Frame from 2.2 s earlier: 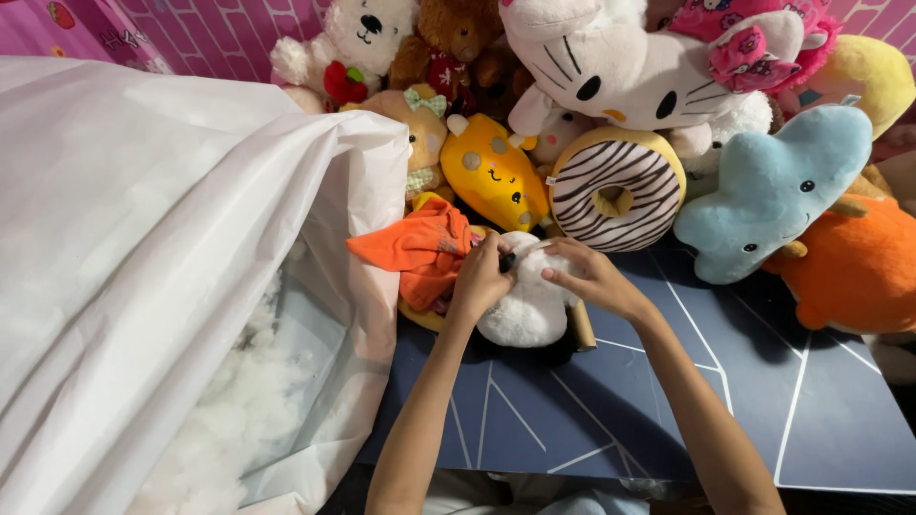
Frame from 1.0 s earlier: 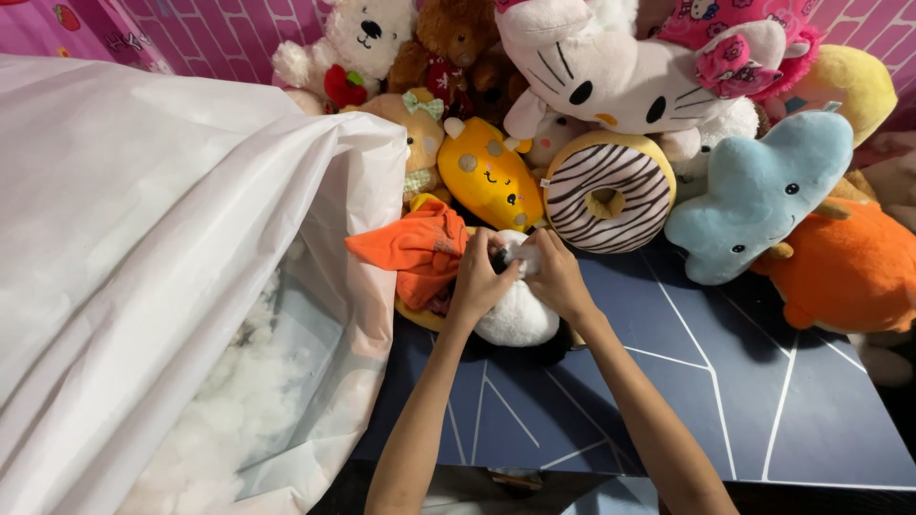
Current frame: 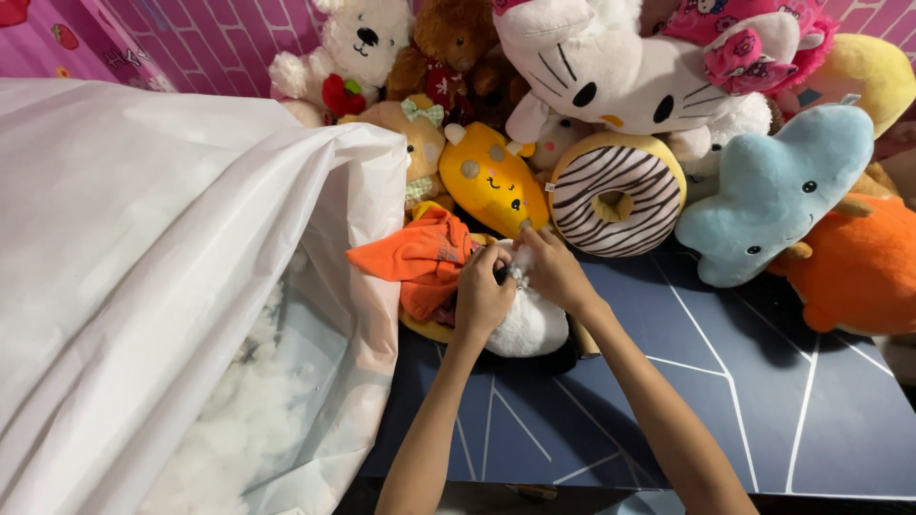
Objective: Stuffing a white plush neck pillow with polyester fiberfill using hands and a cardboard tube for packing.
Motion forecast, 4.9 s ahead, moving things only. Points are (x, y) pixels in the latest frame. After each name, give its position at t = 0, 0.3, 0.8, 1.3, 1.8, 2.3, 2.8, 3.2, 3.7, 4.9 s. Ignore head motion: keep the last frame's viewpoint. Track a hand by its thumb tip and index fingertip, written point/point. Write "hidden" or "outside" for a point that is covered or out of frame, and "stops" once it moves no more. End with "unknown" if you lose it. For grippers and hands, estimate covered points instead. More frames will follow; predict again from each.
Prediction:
black and white panda plush: (527, 313) (523, 314) (526, 307) (520, 302) (519, 303) (521, 302) (515, 297) (519, 296) (508, 294) (520, 293)
brown cardboard tube: (584, 333) (584, 333) (584, 333) (616, 318) (589, 267) (543, 264) (522, 267) (570, 256) (515, 281) (560, 251)
left hand: (510, 280)/(510, 264) (526, 274)/(509, 262) (515, 279)/(516, 262) (498, 272)/(502, 260) (503, 276)/(498, 261) (497, 274)/(482, 262) (493, 272)/(483, 268) (495, 268)/(491, 240) (484, 270)/(489, 242) (486, 264)/(484, 235)
right hand: (532, 278)/(516, 240) (530, 273)/(528, 245) (600, 273)/(595, 248) (589, 345)/(583, 330) (618, 252)/(616, 275) (581, 275)/(568, 267) (525, 269)/(515, 266) (603, 256)/(590, 244) (512, 283)/(504, 276) (594, 237)/(577, 241)

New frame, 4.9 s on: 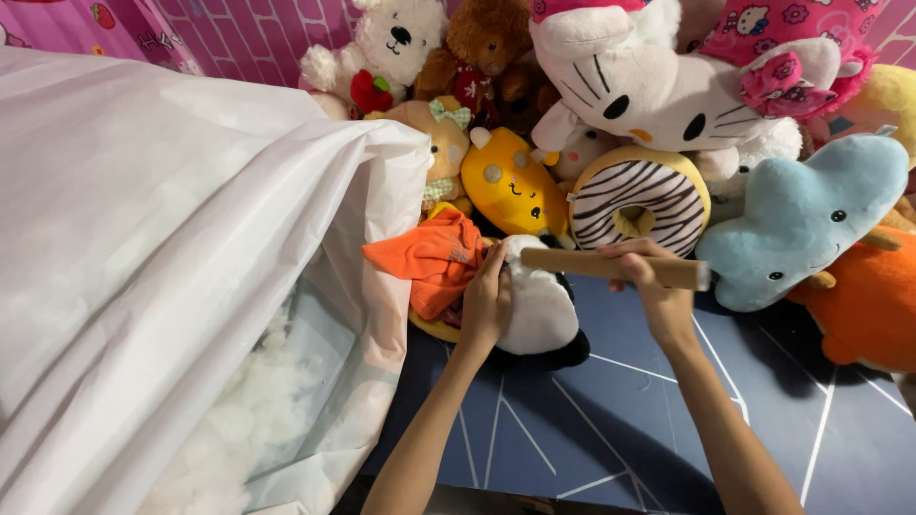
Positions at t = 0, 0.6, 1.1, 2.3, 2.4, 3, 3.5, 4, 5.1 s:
brown cardboard tube: (613, 266) (582, 280) (610, 280) (556, 295) (565, 293) (594, 302) (576, 305) (579, 293) (556, 296)
left hand: (507, 271)/(507, 241) (522, 266)/(503, 243) (522, 266)/(506, 240) (512, 278)/(513, 247) (517, 275)/(512, 247) (520, 272)/(520, 241) (530, 280)/(538, 254) (521, 271)/(525, 240) (519, 272)/(523, 246)
right hand: (625, 252)/(605, 255) (573, 272)/(563, 266) (608, 269)/(597, 265) (534, 292)/(528, 284) (542, 291)/(539, 283) (589, 305)/(581, 293) (552, 292)/(547, 286) (567, 287)/(559, 280) (534, 284)/(529, 278)

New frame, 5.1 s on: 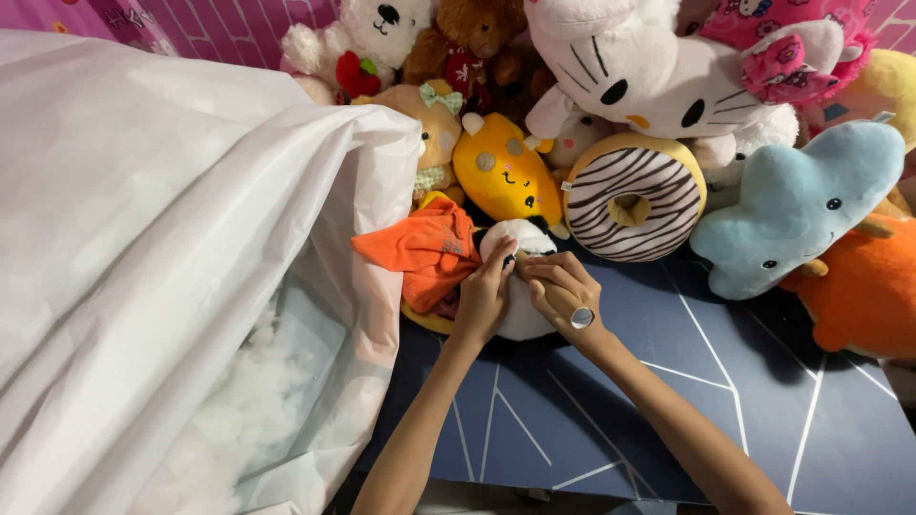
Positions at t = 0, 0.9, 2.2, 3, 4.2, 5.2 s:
brown cardboard tube: (551, 289) (601, 299) (603, 308) stops
wad of white fiberfill: hidden hidden hidden hidden (274, 368) (321, 332)
left hand: (514, 265)/(519, 238) (511, 260)/(522, 225) (455, 261)/(486, 253) (183, 434)/(164, 417) (207, 422)/(199, 402) (320, 359)/(284, 319)
right hand: (530, 277)/(525, 271) (614, 322)/(589, 292) (656, 301)/(626, 286) (243, 417)/(210, 364) (296, 356)/(280, 344) (344, 352)/(323, 337)

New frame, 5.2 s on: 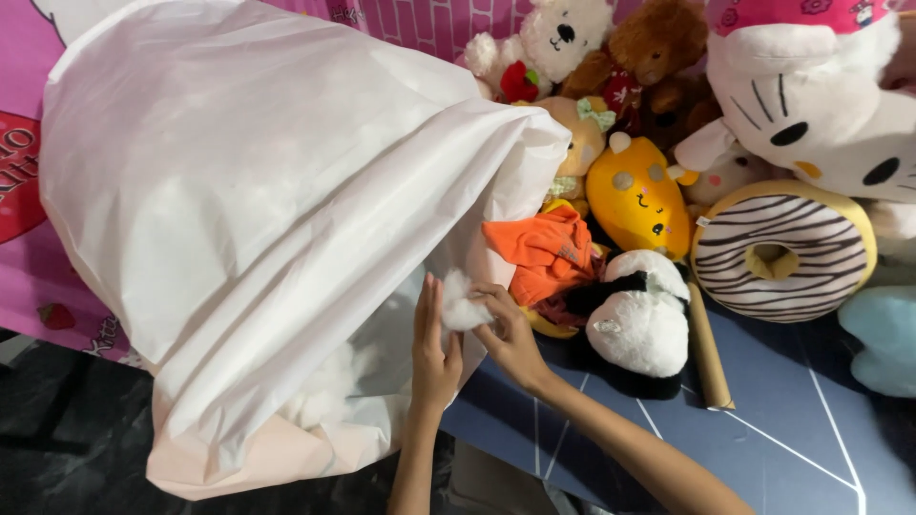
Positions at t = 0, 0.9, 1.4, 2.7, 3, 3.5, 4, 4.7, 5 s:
wad of white fiberfill: (462, 302) (800, 304) (800, 307) (746, 313) (747, 318) (734, 317) (736, 319) (762, 320) (792, 322)
left hand: (455, 325)/(442, 281) (724, 282)/(713, 283) (684, 294)/(693, 291) (701, 280)/(695, 278) (677, 281)/(683, 284) (705, 285)/(690, 287) (684, 288)/(712, 293) (705, 288)/(704, 277) (690, 290)/(690, 288)
right hand: (475, 326)/(460, 307) (800, 300)/(825, 283) (796, 314)/(824, 292) (751, 310)/(750, 307) (749, 316)/(750, 312) (735, 319)/(740, 313) (737, 319)/(739, 313) (763, 317)/(763, 308) (795, 312)/(793, 305)

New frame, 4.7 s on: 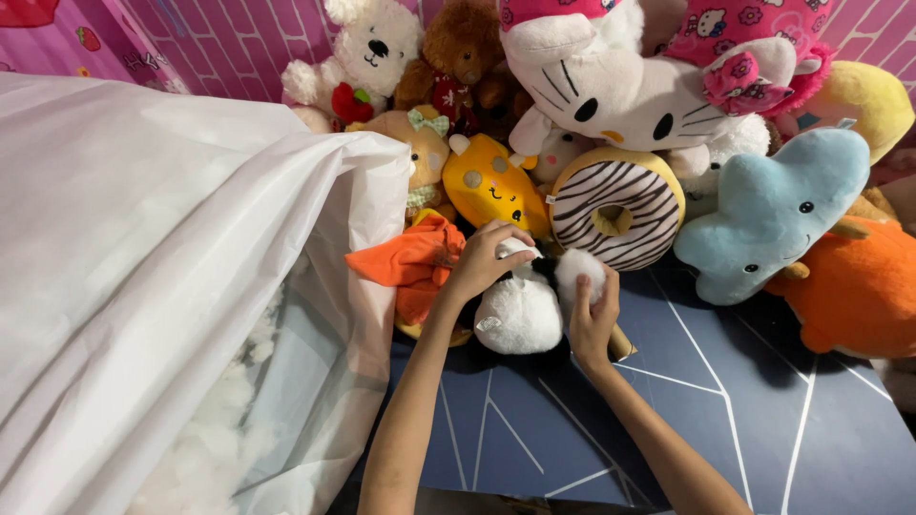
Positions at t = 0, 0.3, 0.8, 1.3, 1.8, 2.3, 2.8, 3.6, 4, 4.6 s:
wad of white fiberfill: (580, 275) (595, 271) (521, 263) (531, 259) (521, 268) (524, 265) (527, 263) hidden hidden hidden
left hand: (533, 259)/(531, 249) (521, 265)/(523, 263) (502, 276)/(521, 254) (516, 263)/(521, 255) (512, 269)/(523, 254) (511, 267)/(529, 260) (514, 265)/(522, 235) (517, 268)/(526, 230) (514, 262)/(525, 235) (514, 261)/(523, 234)
right hand: (578, 273)/(579, 264) (593, 263)/(594, 256) (523, 265)/(537, 249) (524, 266)/(536, 246) (533, 282)/(528, 269) (542, 261)/(539, 247) (538, 272)/(540, 253) (524, 267)/(541, 258) (529, 268)/(544, 263) (597, 314)/(612, 291)

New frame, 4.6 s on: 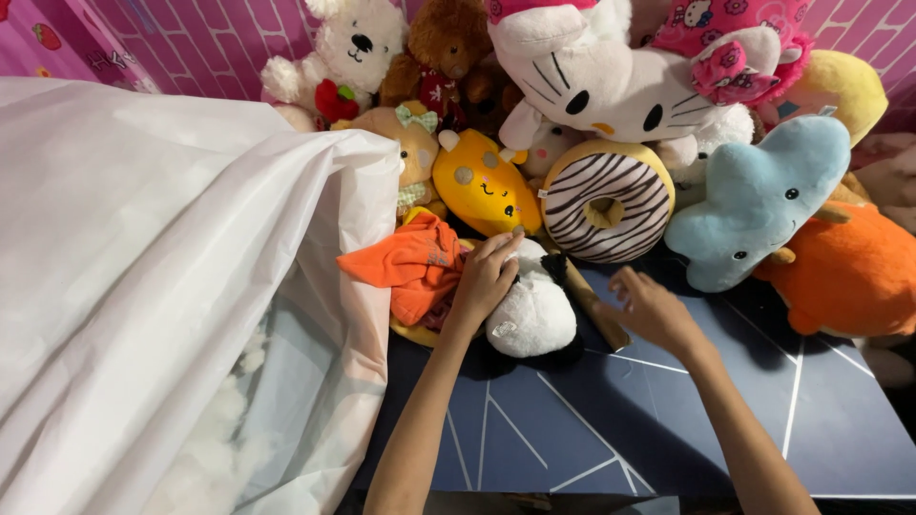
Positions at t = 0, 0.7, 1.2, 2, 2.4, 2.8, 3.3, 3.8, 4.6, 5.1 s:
brown cardboard tube: (593, 303) (648, 263) (551, 305) (559, 309) (542, 296) (564, 296) (549, 290) (572, 266) (617, 295) (605, 349)
left hand: (516, 260)/(524, 233) (516, 262)/(524, 233) (517, 258)/(526, 235) (515, 263)/(528, 241) (528, 264)/(536, 254) (521, 263)/(530, 236) (519, 263)/(532, 249) (517, 261)/(531, 242) (503, 263)/(523, 253) (507, 271)/(529, 269)
right hand: (600, 311)/(614, 287) (675, 225)/(677, 247) (528, 320)/(546, 336) (549, 329)/(560, 347) (525, 295)/(540, 315) (583, 309)/(577, 301) (546, 282)/(546, 288) (577, 250)/(571, 268) (624, 310)/(626, 293) (590, 319)/(583, 285)

